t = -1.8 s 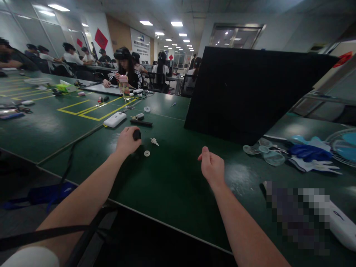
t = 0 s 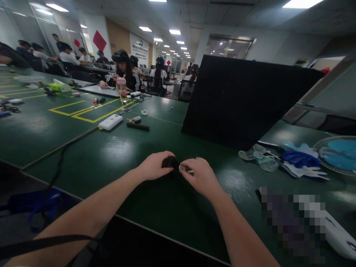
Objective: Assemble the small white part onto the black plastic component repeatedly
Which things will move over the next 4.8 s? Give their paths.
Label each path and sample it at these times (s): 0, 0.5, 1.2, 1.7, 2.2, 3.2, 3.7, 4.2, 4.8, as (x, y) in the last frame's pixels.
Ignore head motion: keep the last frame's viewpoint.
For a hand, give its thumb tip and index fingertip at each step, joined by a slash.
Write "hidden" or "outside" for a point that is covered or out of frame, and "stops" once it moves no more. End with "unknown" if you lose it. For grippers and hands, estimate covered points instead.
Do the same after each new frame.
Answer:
black plastic housing: (170, 162) (172, 164) (173, 158) (168, 163) (168, 163) (168, 162) (136, 146) (131, 135) (188, 162)
small white round gear: (181, 168) (176, 166) (170, 156) (174, 165) (173, 165) (171, 164) (154, 151) (140, 140) hidden
white pointed plastic part: (190, 171) (190, 171) (195, 157) (177, 167) (178, 163) (177, 165) (141, 148) (176, 180) (176, 180)
left hand: (172, 169)/(175, 158) (172, 170)/(175, 158) (171, 164)/(171, 153) (171, 172)/(173, 160) (171, 171)/(172, 160) (168, 169)/(169, 158) (133, 149)/(142, 142) (135, 135)/(129, 129) (192, 168)/(189, 155)
right hand: (182, 171)/(179, 169) (194, 167)/(189, 161) (194, 159)/(192, 156) (178, 170)/(174, 167) (180, 165)/(179, 162) (208, 152)/(198, 158) (204, 152)/(195, 160) (205, 151)/(196, 159) (218, 150)/(204, 158)

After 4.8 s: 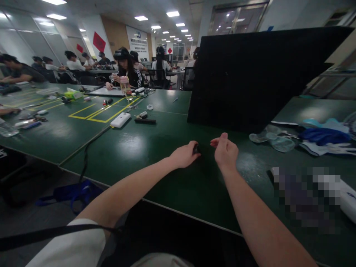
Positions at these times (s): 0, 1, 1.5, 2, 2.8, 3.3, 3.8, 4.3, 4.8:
black plastic housing: (196, 149) (177, 150) (177, 150) (175, 147) (175, 148) (177, 152) stops
small white round gear: hidden (193, 152) (184, 149) (176, 147) (177, 148) (180, 153) stops
white pointed plastic part: (185, 166) (185, 166) (185, 166) (185, 164) (183, 157) (185, 155) stops
left hand: (200, 154)/(196, 143) (176, 153)/(177, 143) (179, 156)/(181, 146) (174, 151)/(174, 141) (175, 152)/(176, 143) (180, 158)/(181, 147) stops
right hand: (223, 134)/(211, 143) (193, 151)/(191, 148) (184, 153)/(180, 151) (183, 166)/(185, 163) (187, 155)/(186, 155) (187, 151)/(187, 153) (189, 149)/(189, 152) (190, 148)/(190, 150) (211, 135)/(203, 145)

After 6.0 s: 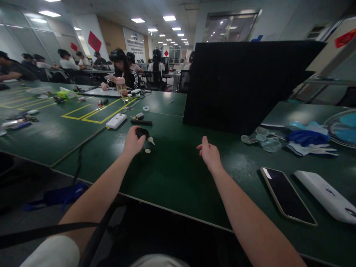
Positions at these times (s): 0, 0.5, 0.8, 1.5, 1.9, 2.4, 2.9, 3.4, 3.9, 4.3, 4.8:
black plastic housing: (142, 133) (179, 142) (195, 152) (164, 134) (170, 146) (173, 150) stops
small white round gear: (147, 151) (147, 151) (147, 151) (147, 151) (179, 156) (177, 151) stops
white pointed plastic part: (151, 140) (181, 137) (199, 138) hidden hidden hidden (187, 148) (182, 151) stops
left hand: (144, 135)/(140, 127) (179, 146)/(177, 138) (196, 156)/(195, 147) (165, 138)/(161, 130) (167, 150)/(170, 140) (174, 156)/(176, 147) stops
right hand: (205, 137)/(198, 148) (209, 135)/(199, 147) (219, 135)/(205, 145) (195, 147)/(195, 145) (179, 160)/(184, 162) (178, 154)/(179, 156) (183, 150)/(183, 143) (180, 153)/(181, 150) (184, 153)/(180, 148) (184, 154)/(181, 150) (209, 137)/(200, 141)

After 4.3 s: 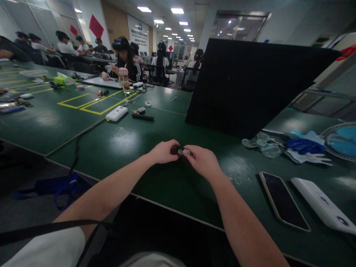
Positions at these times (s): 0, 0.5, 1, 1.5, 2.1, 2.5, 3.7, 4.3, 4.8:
black plastic housing: (176, 150) (176, 149) (146, 137) (128, 130) (179, 142) (189, 140) (174, 150) stops
small white round gear: (180, 152) (179, 151) (159, 150) (140, 149) (140, 149) (140, 149) (180, 150) stops
white pointed plastic part: (186, 152) (184, 151) (153, 139) (145, 139) (145, 139) (145, 139) hidden (190, 165) (187, 150)
left hand: (178, 157)/(180, 148) (178, 156)/(179, 147) (147, 142)/(150, 133) (129, 133)/(125, 124) (180, 146)/(178, 137) (188, 143)/(186, 135) (178, 156)/(180, 146) (176, 152)/(175, 142) (176, 152)/(176, 143)
right hand: (187, 153)/(184, 149) (214, 138)/(203, 141) (211, 138)/(203, 145) (202, 140)/(198, 148) (211, 138)/(203, 147) (215, 136)/(208, 144) (184, 151)/(179, 150) (194, 166)/(193, 162) (190, 151)/(188, 150)

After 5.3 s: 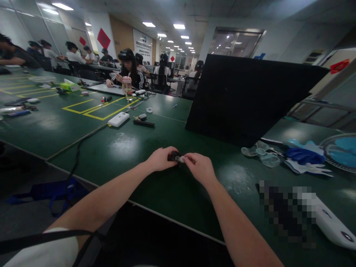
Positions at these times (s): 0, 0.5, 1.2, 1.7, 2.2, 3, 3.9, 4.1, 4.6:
black plastic housing: (174, 156) (174, 155) (137, 141) (151, 138) (193, 158) (190, 156) (172, 151) (174, 153) (173, 154)
small white round gear: (177, 158) (178, 156) hidden hidden (157, 154) hidden (185, 155) (183, 153) (177, 155)
white pointed plastic part: (182, 159) (184, 157) (142, 144) hidden hidden hidden (192, 173) stops
left hand: (177, 163)/(178, 153) (176, 162)/(177, 151) (134, 146)/(143, 139) (155, 140)/(151, 133) (196, 165)/(195, 153) (193, 161)/(191, 151) (176, 156)/(176, 144) (177, 159)/(179, 147) (176, 159)/(177, 148)
right hand: (185, 158)/(184, 159) (198, 147)/(198, 162) (189, 153)/(192, 165) (198, 148)/(194, 163) (220, 144)/(207, 155) (211, 144)/(204, 153) (186, 158)/(185, 157) stops

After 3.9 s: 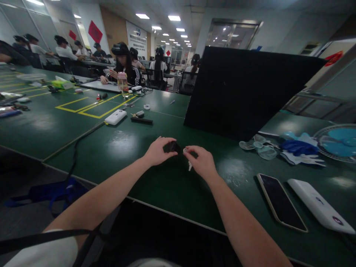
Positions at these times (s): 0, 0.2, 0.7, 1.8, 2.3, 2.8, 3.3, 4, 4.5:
black plastic housing: (171, 148) (173, 150) (173, 151) (173, 153) (173, 152) (138, 140) (137, 132) (197, 152) (164, 139)
small white round gear: (185, 151) (183, 149) (177, 152) (176, 154) (176, 154) (156, 150) (137, 147) stops
white pointed plastic part: (190, 165) (190, 165) (190, 165) (183, 156) (182, 154) (143, 143) (144, 140) hidden hidden
left hand: (176, 153)/(176, 141) (177, 155)/(178, 144) (176, 156)/(176, 145) (177, 159)/(178, 148) (175, 158)/(176, 148) (138, 145)/(144, 137) (140, 131)/(134, 127) (199, 159)/(195, 150) (169, 140)/(165, 134)
right hand: (186, 154)/(185, 153) (185, 154)/(183, 154) (187, 155)/(183, 152) (185, 155)/(183, 155) (202, 142)/(200, 158) (196, 145)/(195, 159) (192, 146)/(192, 159) (208, 140)/(201, 147) (184, 162)/(187, 158)

